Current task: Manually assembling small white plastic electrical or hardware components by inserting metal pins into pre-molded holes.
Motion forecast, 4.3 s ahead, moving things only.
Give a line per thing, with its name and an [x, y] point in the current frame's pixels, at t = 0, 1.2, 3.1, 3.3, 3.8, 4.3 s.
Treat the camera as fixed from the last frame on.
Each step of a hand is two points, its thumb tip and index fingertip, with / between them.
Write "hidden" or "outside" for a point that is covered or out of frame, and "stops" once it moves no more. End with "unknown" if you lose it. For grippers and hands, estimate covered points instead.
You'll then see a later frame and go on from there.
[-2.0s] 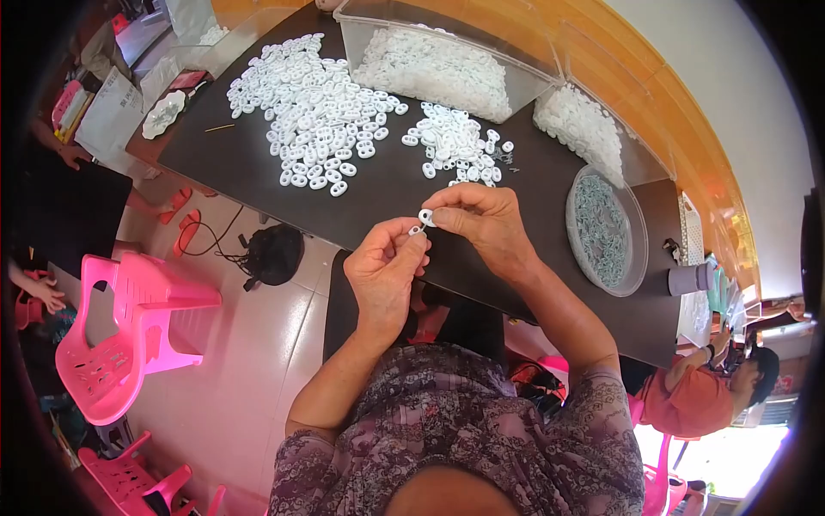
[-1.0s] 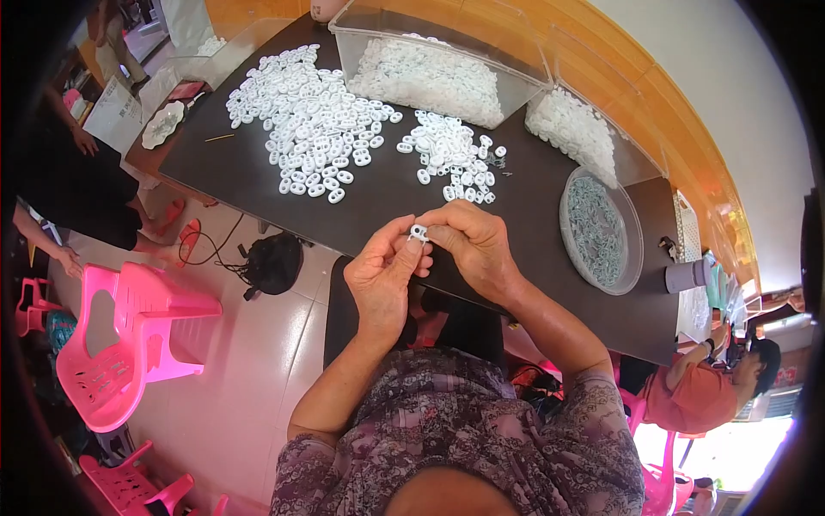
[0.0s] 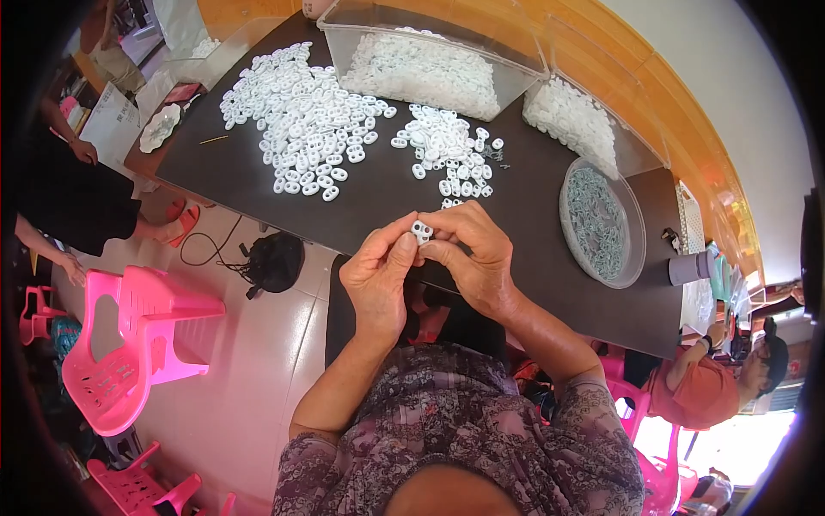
white oval two-hole plastic shell: [421, 230] [416, 241] [418, 248] [418, 243] [413, 243] [407, 253]
white two-hole plastic insert: [420, 240] [418, 254] [421, 255] [420, 253] [418, 250] [414, 257]
left hand: [413, 237]/[412, 216] [411, 247]/[409, 225] [404, 252]/[410, 246] [405, 241]/[413, 242] [391, 247]/[402, 239] [396, 258]/[402, 249]
right hand: [430, 246]/[427, 220] [434, 244]/[423, 227] [416, 255]/[423, 236] [419, 246]/[425, 233] [407, 251]/[419, 228] [403, 260]/[411, 239]

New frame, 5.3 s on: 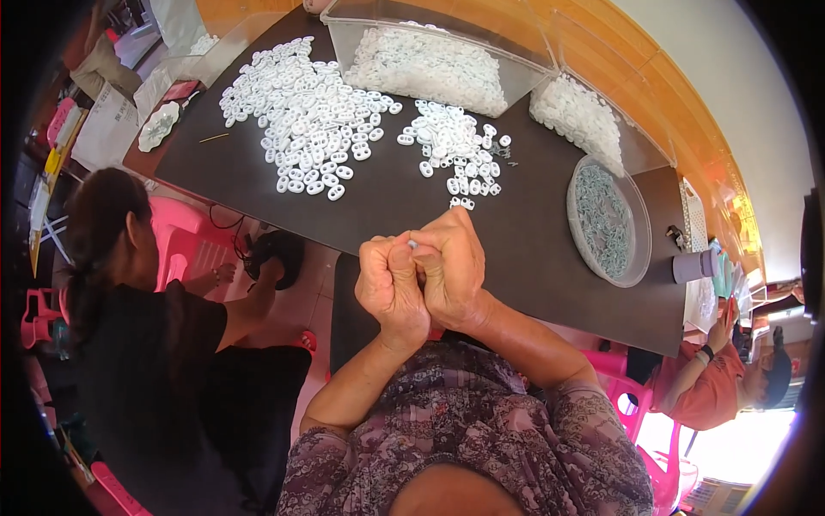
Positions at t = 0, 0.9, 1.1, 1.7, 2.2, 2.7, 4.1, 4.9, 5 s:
white two-hole plastic insert: [455, 203] [455, 203] [455, 203] hidden hidden [497, 224] [482, 238] stops
handful of small metal springs: hidden hidden hidden hidden hidden hidden hidden [605, 204] [622, 207]
left hand: [402, 245]/[408, 248] [400, 169]/[410, 159] [415, 180]/[430, 172] [448, 212]/[446, 207] [436, 201]/[434, 200] [482, 223]/[481, 223] [470, 236]/[469, 232] stops
right hand: [414, 243]/[419, 233] [499, 10]/[504, 4] [513, 69]/[514, 61] [510, 186]/[510, 181] [476, 223]/[478, 223] [496, 229]/[498, 227] [580, 249]/[602, 204] [609, 193]/[611, 207] [625, 196]/[624, 211]

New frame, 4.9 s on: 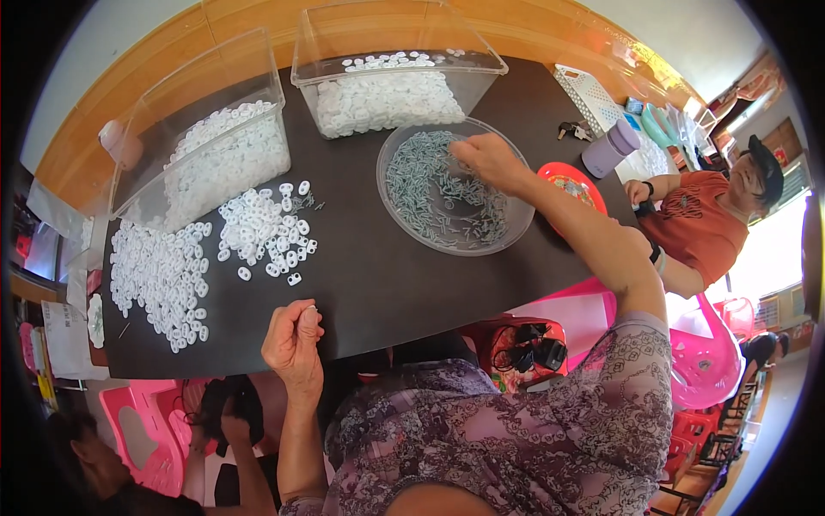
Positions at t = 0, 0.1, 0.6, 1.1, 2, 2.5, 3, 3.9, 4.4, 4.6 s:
white two-hole plastic insert: [313, 307] [313, 307] [310, 305] [311, 308] [313, 304] [312, 307] [307, 308] [295, 313] [293, 315] [290, 318]
handful of small metal springs: [458, 163] [476, 154] [572, 186] [567, 196] [567, 196] hidden hidden hidden hidden hidden
left hand: [311, 310]/[312, 304] [310, 309]/[311, 303] [306, 309]/[307, 300] [307, 309]/[308, 301] [311, 308]/[312, 301] [311, 311]/[311, 302] [308, 311]/[309, 302] [296, 315]/[297, 305] [288, 319]/[292, 309] [285, 320]/[289, 313]
right hand: [452, 151]/[465, 161] [469, 142]/[479, 157] [566, 174]/[575, 183] [578, 175]/[582, 179] [512, 178]/[511, 171] [325, 178]/[322, 172] [322, 180]/[324, 177] [335, 237]/[330, 232] [329, 239]/[323, 236] [332, 239]/[326, 237]

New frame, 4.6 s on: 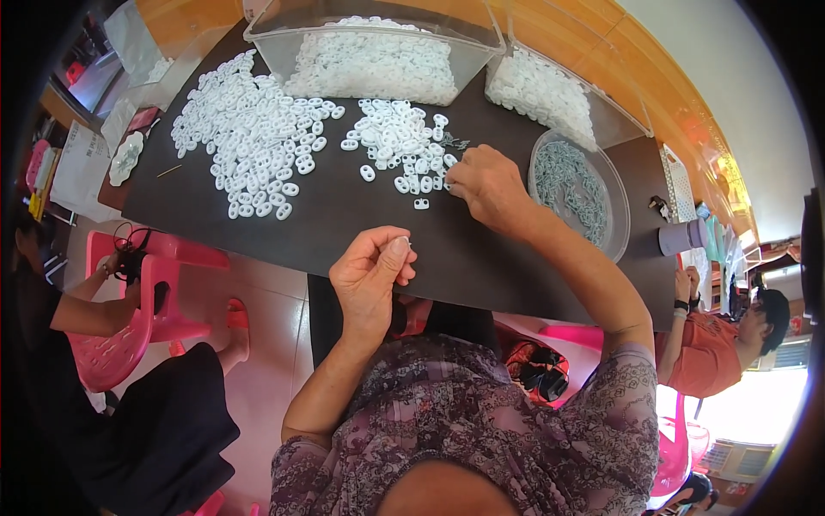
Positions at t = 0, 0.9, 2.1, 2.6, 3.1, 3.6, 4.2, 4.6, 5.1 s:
small metal spring: hidden hidden hidden hidden hidden hidden hidden [461, 180] [425, 246]
right hand: [460, 187]/[458, 182] [459, 189]/[460, 183] [485, 158]/[485, 154] [456, 174]/[452, 169] [444, 183]/[430, 176] [487, 152]/[485, 144] [476, 151]/[481, 150] [471, 184]/[476, 179] [438, 244]/[434, 240]

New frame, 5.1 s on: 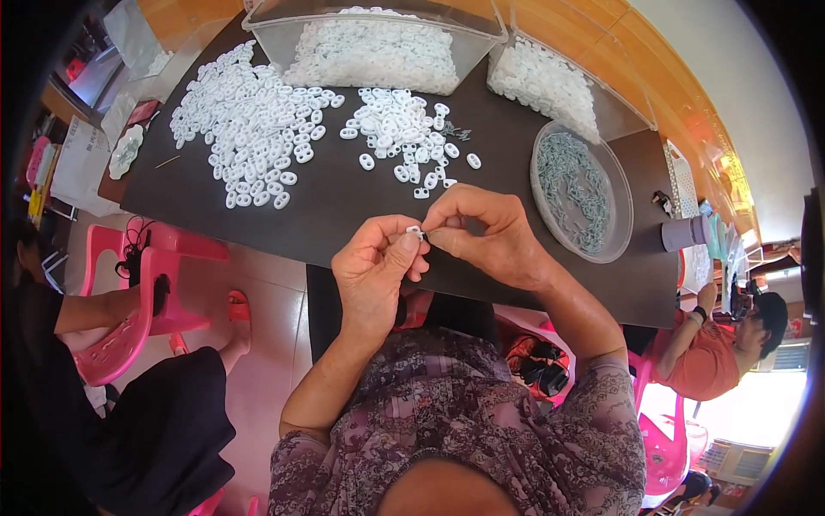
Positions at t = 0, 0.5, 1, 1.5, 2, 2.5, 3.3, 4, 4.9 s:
white oval two-hole plastic shell: [473, 160] [473, 160] [473, 160] [473, 160] [454, 189] [425, 214] [415, 221] [412, 221] [416, 229]
left hand: [413, 234]/[416, 226] [417, 238]/[421, 230] [413, 240]/[418, 237] [404, 229]/[407, 223] [406, 225]/[410, 215] [409, 231]/[412, 220] [409, 235]/[409, 215] [408, 229]/[406, 203] [400, 233]/[405, 213]
right hand: [437, 234]/[434, 230] [433, 240]/[430, 229] [425, 239]/[425, 229] [480, 164]/[486, 157] [460, 191]/[457, 181] [437, 214]/[432, 201] [428, 222]/[421, 209] [428, 234]/[417, 212] [423, 246]/[421, 220]

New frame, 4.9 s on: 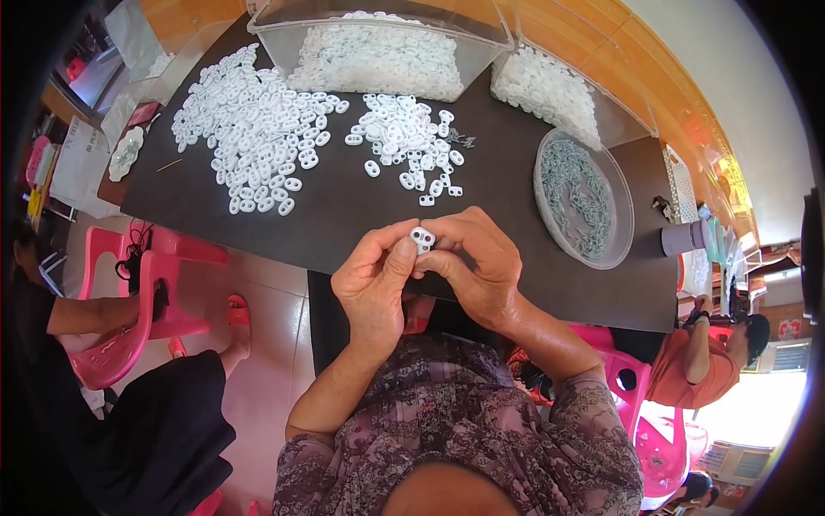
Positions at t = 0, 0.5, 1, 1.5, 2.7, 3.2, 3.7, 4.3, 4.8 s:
white two-hole plastic insert: [421, 246] [418, 255] [416, 266] [415, 265] [416, 250] hidden hidden hidden hidden
white oval two-hole plastic shell: [423, 237] [417, 242] [413, 258] [411, 257] [412, 242] hidden hidden hidden hidden
left hand: [407, 241]/[412, 221] [397, 254]/[402, 231] [398, 268]/[402, 242] [392, 266]/[400, 245] [390, 249]/[401, 230] [357, 202]/[359, 187] [391, 183]/[393, 176] [418, 204]/[417, 204] [423, 216]/[424, 207]
right hand: [430, 254]/[428, 229] [416, 260]/[424, 230] [416, 266]/[424, 238] [411, 268]/[421, 240] [412, 250]/[420, 230] [570, 103]/[570, 98] [596, 66]/[598, 55] [510, 158]/[509, 149] [485, 151]/[481, 147]

